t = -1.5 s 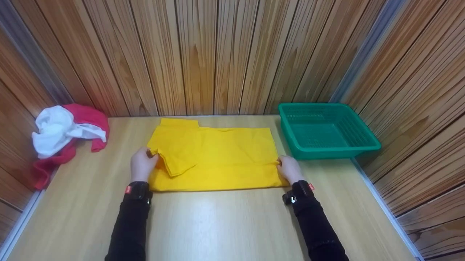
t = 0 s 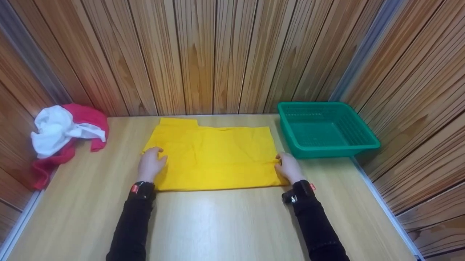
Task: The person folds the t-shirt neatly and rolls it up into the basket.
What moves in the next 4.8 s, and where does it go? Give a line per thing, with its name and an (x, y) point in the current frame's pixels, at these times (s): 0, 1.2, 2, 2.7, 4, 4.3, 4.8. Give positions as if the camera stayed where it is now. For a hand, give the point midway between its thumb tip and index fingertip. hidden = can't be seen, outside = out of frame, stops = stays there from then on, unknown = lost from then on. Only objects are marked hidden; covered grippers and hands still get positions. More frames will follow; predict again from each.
yellow t-shirt: (214, 157) (214, 158) (213, 158) (212, 163) (212, 173) stops
left hand: (167, 155) (159, 186) (157, 191) (156, 195) (154, 207) stops
right hand: (280, 162) (276, 181) (277, 183) (278, 187) (280, 195) stops

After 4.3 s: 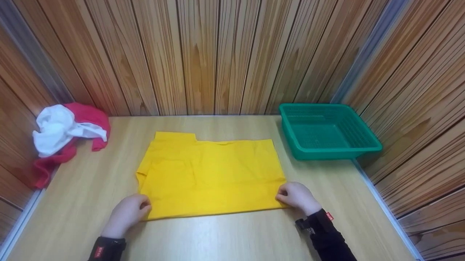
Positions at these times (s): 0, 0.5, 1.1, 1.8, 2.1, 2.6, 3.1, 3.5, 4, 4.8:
left hand: (153, 209) (153, 210) (153, 212) (153, 214) (153, 214) (153, 205) (156, 166) (154, 153) (152, 149) (154, 152)
right hand: (282, 198) (283, 199) (284, 200) (285, 201) (285, 202) (281, 189) (277, 161) (276, 152) stops

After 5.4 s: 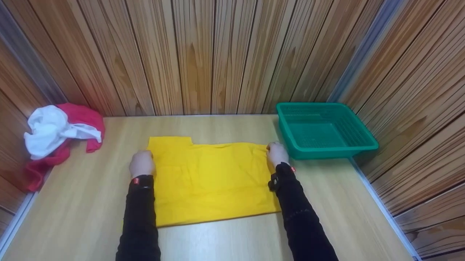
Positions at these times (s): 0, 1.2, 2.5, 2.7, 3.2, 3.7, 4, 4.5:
left hand: (153, 159) (175, 181) (154, 166) (155, 170) (156, 171) (148, 159) (147, 148) (148, 138)
right hand: (271, 151) (272, 152) (272, 152) (272, 152) (272, 152) (273, 147) (273, 143) (273, 141)

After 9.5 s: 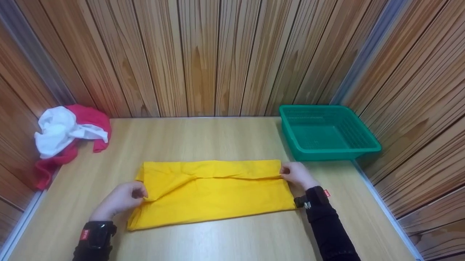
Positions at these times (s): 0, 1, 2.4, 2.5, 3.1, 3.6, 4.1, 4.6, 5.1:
left hand: (149, 199) (150, 205) (154, 221) (154, 222) (154, 222) (154, 227) (153, 228) (154, 227) (151, 197)

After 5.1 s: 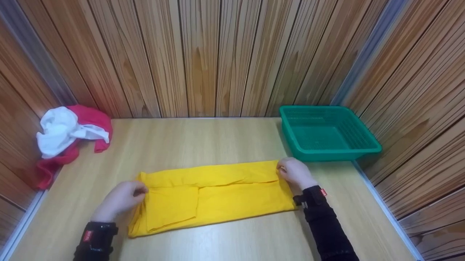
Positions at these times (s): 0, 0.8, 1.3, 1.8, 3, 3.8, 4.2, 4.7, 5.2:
yellow t-shirt: (214, 194) (214, 194) (214, 193) (212, 182) (210, 170) (210, 170) (211, 170) (210, 168) (212, 163)
left hand: (152, 196) (159, 192) (167, 197) (168, 183) (168, 168) (188, 183) (199, 194) (203, 186) (199, 174)
right hand: (282, 170) (267, 175) (266, 179) (263, 171) (260, 161) (251, 156) (248, 159) (249, 159) (253, 161)

